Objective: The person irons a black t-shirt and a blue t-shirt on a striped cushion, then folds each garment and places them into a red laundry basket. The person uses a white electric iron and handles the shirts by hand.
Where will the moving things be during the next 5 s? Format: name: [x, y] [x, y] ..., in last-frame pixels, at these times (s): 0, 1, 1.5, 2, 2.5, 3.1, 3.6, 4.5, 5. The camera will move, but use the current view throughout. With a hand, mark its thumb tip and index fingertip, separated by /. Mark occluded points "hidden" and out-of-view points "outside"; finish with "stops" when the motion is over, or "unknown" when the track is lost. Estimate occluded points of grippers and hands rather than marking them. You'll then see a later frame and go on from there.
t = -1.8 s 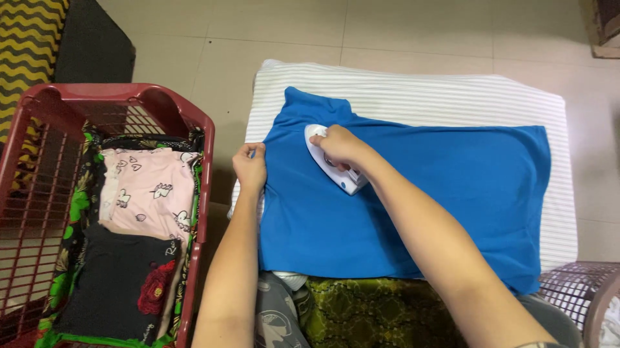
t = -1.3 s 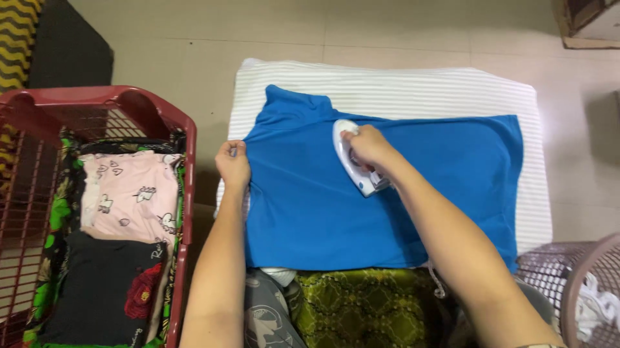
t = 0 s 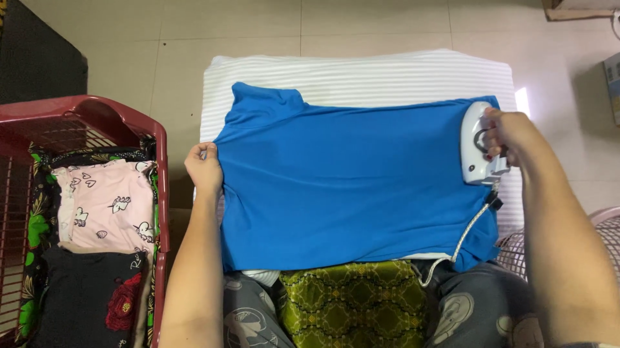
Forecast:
blue t-shirt: [356, 184] [352, 163] [356, 169] [356, 168] [355, 144] [375, 84] [363, 141] [353, 137] [355, 135]
white electric iron: [480, 145] [356, 313] [361, 313] [362, 322] stops
left hand: [212, 144]/[215, 146] [240, 191]/[231, 192] [245, 226]/[242, 215] [227, 240]/[230, 237] [255, 173]/[221, 164] [147, 16]/[151, 7] [180, 225]/[187, 194] [222, 170]/[207, 161] [211, 194]/[208, 195]
right hand: [485, 109]/[490, 124] [363, 311]/[367, 307] [393, 314]/[383, 293] [479, 220]/[482, 213] [462, 172]/[493, 171] [619, 5]/outside [552, 167]/[537, 154] [481, 166]/[492, 166] [495, 187]/[491, 188]

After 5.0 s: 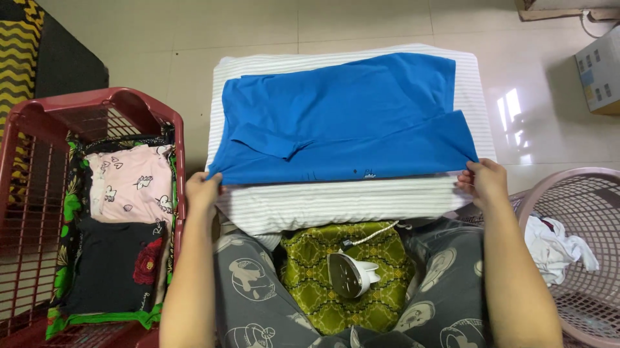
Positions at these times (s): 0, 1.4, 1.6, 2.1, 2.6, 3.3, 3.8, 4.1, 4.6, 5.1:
blue t-shirt: [344, 123] [344, 127] [344, 129] [341, 135] [343, 131] [348, 133] [344, 136] [351, 144] [347, 136] [346, 154]
left hand: [219, 175]/[217, 176] [213, 183]/[204, 180] [217, 189]/[209, 185] [236, 162]/[220, 152] [237, 158]/[219, 139] [230, 174]/[232, 163] [213, 108]/[209, 103] [255, 87]/[253, 77] [238, 58]/[228, 51] [223, 141]/[218, 140]
right hand: [468, 162]/[465, 164] [469, 179]/[481, 175] [472, 183]/[480, 174] [449, 122]/[459, 128] [449, 105]/[467, 97] [288, 169]/[286, 166] [391, 95]/[393, 85] [437, 71]/[435, 56] [461, 79]/[464, 77] [456, 139]/[466, 131]

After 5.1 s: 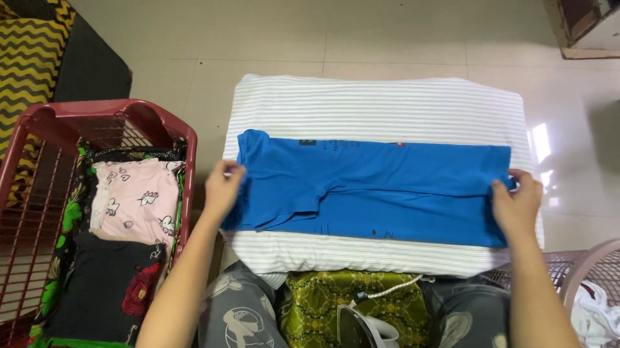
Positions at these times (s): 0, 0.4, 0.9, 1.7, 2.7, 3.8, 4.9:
blue t-shirt: [373, 189] [373, 189] [370, 187] [377, 187] [381, 189] [353, 185] [330, 180]
left hand: [244, 167]/[238, 164] [246, 129]/[246, 139] [242, 136]/[223, 126] [271, 210]/[264, 182] [263, 154]/[256, 143] [319, 160]/[297, 132] [383, 168]/[378, 159]
right hand: [499, 185]/[511, 177] [503, 183]/[512, 174] [506, 166]/[512, 166] [357, 206]/[353, 184] [318, 156]/[327, 150] [480, 181]/[513, 184] [386, 188]/[395, 156]

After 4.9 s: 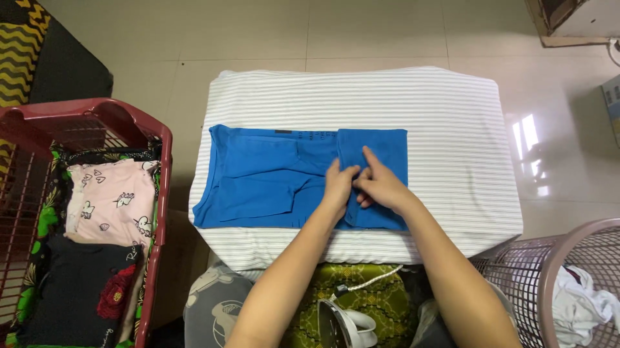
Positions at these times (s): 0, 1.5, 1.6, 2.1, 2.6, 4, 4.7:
blue t-shirt: [305, 179] [341, 181] [347, 190] [338, 176] [330, 182] [352, 178] [348, 189]
left hand: [355, 163]/[351, 155] [381, 133]/[404, 141] [332, 134]/[350, 135] [299, 184]/[293, 155] [325, 182]/[316, 160] [305, 200]/[302, 192] [303, 170]/[303, 179]
right hand: [357, 184]/[367, 151] [379, 138]/[407, 118] [332, 143]/[359, 126] [348, 196]/[357, 166] [365, 189]/[379, 180] [384, 204]/[411, 174] [385, 178]/[419, 163]

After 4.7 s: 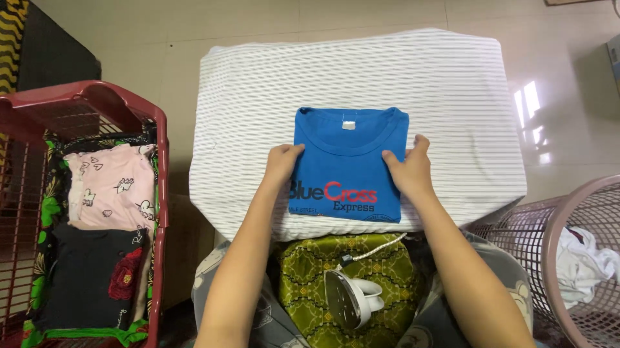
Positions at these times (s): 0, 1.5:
blue t-shirt: [349, 164] [103, 246]
left hand: [303, 147]/[304, 156] [59, 294]/[73, 287]
right hand: [386, 152]/[421, 135] [100, 207]/[109, 203]

